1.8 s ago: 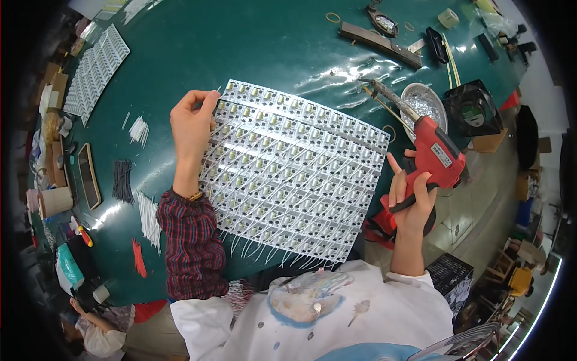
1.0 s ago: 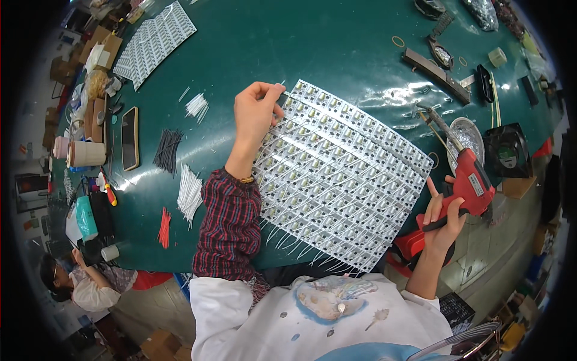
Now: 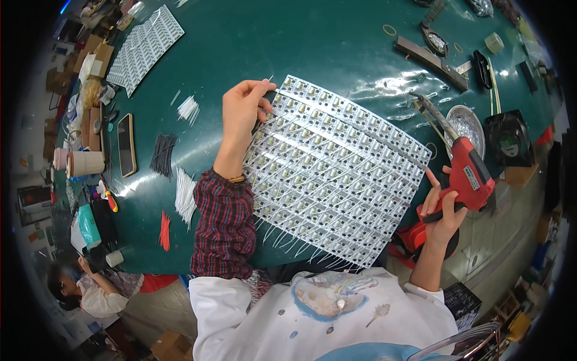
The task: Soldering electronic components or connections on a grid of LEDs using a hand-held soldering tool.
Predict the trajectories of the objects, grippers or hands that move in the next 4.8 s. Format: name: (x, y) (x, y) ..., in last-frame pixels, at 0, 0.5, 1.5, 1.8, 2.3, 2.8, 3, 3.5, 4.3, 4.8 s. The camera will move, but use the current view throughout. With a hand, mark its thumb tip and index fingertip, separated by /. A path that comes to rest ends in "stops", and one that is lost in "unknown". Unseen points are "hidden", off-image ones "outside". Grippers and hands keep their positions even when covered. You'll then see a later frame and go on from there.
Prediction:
red soldering gun: (469, 176) (478, 186) (386, 98) (390, 100) (449, 131) (463, 176) (462, 176) (456, 177) (462, 179) (482, 193)
short white wire: (270, 79) (275, 84) (282, 87) (284, 89) (277, 88) (278, 86) (279, 85) (279, 86) (278, 87) (276, 90)
left hand: (266, 80)/(271, 88) (270, 87)/(267, 94) (276, 88)/(273, 97) (277, 94)/(276, 101) (271, 85)/(274, 89) (275, 79)/(275, 90) (272, 82)/(273, 91) (274, 84)/(271, 93) (273, 89)/(269, 94) (270, 91)/(266, 94)
right hand: (456, 189)/(446, 166) (461, 202)/(456, 172) (383, 122)/(370, 117) (387, 124)/(372, 117) (430, 153)/(422, 134) (441, 190)/(436, 171) (439, 189)/(436, 171) (431, 193)/(432, 172) (440, 193)/(437, 170) (458, 207)/(460, 175)

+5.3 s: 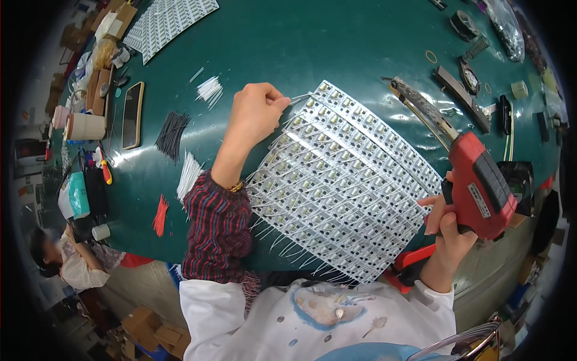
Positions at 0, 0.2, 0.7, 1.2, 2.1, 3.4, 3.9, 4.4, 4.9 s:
red soldering gun: (479, 187) (480, 177) (456, 146) (453, 153) (419, 131) (421, 131) (432, 127) stops
short white wire: (300, 97) (302, 96) (305, 95) (308, 94) (313, 92) (315, 91) (302, 98) stops
short white wire: hidden (285, 103) (285, 103) (285, 103) (285, 103) (285, 103) (285, 103) (286, 93) (291, 90)
left hand: (284, 100)/(278, 103) (277, 94)/(269, 90) (306, 94)/(304, 90) (306, 95)/(305, 90) (311, 92)/(301, 98) (308, 95)/(300, 102) (275, 70)/(275, 75) (275, 98)/(274, 95) (288, 97)/(290, 90)
right hand: (451, 215)/(453, 171) (454, 206)/(456, 165) (435, 175)/(431, 159) (440, 174)/(427, 152) (405, 157)/(401, 161) (406, 159)/(401, 158) (418, 152)/(406, 134) stops

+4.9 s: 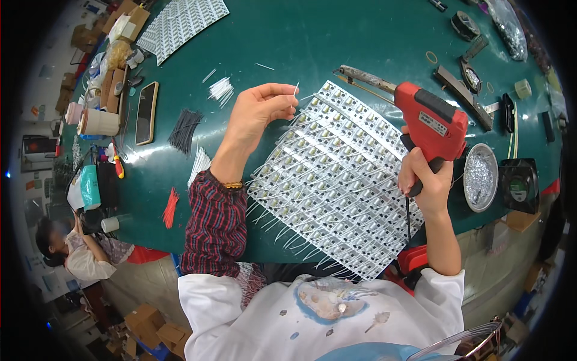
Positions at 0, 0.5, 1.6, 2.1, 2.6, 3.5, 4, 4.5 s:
red soldering gun: (430, 122) (422, 130) (415, 147) (420, 147) (436, 143) (426, 148) stops
short white wire: (296, 89) (316, 92) (314, 97) (315, 97) (306, 102) stops
short white wire: (265, 66) (265, 66) (265, 66) (265, 66) (266, 68) (310, 106) (316, 107) (317, 107)
left hand: (293, 96)/(296, 90) (316, 92)/(309, 94) (313, 101)/(306, 102) (314, 100)/(307, 102) (262, 76)/(263, 65) (319, 101)/(313, 101) (322, 104)/(316, 106) (322, 105)/(315, 106)
right hand: (414, 147)/(407, 132) (404, 158)/(404, 160) (396, 172)/(396, 162) (400, 172)/(399, 154) (417, 168)/(411, 147) (408, 176)/(408, 170) (411, 173)/(404, 160) (408, 173)/(403, 161)

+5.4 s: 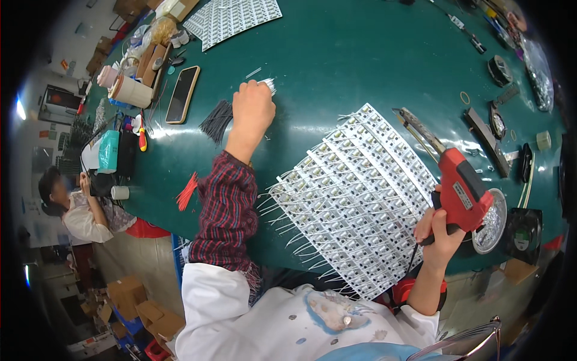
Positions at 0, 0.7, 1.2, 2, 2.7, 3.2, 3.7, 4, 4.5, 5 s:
red soldering gun: (461, 188) (460, 187) (489, 222) (449, 189) (446, 191) (442, 195) (451, 195) (468, 208) (450, 201) (449, 200)
small bunch of white wires: hidden (280, 82) (359, 118) (350, 126) (350, 129) (351, 128) (350, 128) (356, 136) stops
left hand: (261, 99)/(261, 96) (279, 91)/(276, 91) (351, 119)/(344, 119) (360, 124)/(350, 128) (360, 126)/(350, 127) (361, 123)/(350, 126) (361, 122)/(351, 124) (369, 132)/(359, 133) (367, 136)/(357, 137) unknown
right hand: (440, 207)/(440, 187) (436, 203)/(435, 200) (466, 237)/(468, 208) (431, 209)/(427, 210) (430, 212)/(424, 199) (421, 212)/(425, 197) (428, 213)/(432, 195) (449, 224)/(448, 200) (434, 219)/(431, 206) (433, 219)/(430, 206)

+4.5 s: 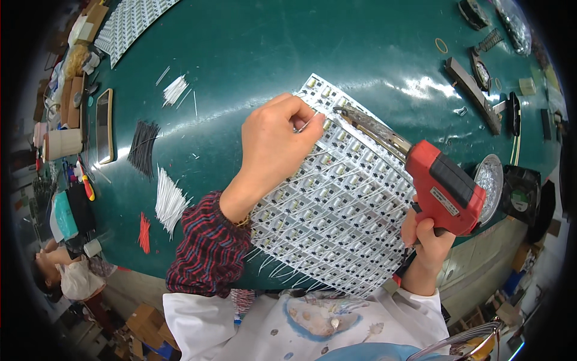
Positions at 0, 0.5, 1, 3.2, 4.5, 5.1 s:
red soldering gun: (444, 189) (442, 187) (449, 190) (447, 193) (460, 191) (453, 194)
small bunch of white wires: (305, 125) (301, 125) (297, 125) (311, 120) (340, 121) (341, 124)
right hand: (427, 219)/(419, 191) (426, 220)/(417, 193) (427, 223)/(424, 194) (417, 226)/(425, 193) (442, 224)/(433, 198) (437, 229)/(434, 194)

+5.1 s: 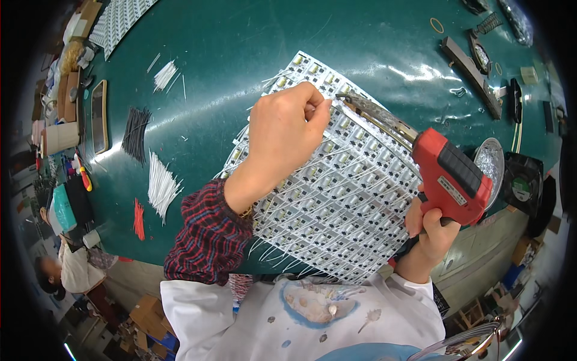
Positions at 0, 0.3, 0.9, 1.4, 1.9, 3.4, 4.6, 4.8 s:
red soldering gun: (450, 177) (446, 175) (450, 175) (459, 172) (458, 170) (450, 156) (454, 186) (447, 185)
left hand: (326, 105)/(317, 109) (326, 104)/(318, 109) (327, 104)/(318, 109) (181, 83)/(169, 77) (166, 77)/(163, 78) (192, 98)/(193, 94) (326, 100)/(317, 102) (329, 103)/(320, 107)
right hand: (433, 213)/(430, 176) (433, 208)/(423, 180) (436, 210)/(425, 175) (441, 199)/(433, 167) (434, 197)/(430, 193) (429, 183)/(430, 174) (427, 216)/(432, 199) (418, 217)/(426, 197)

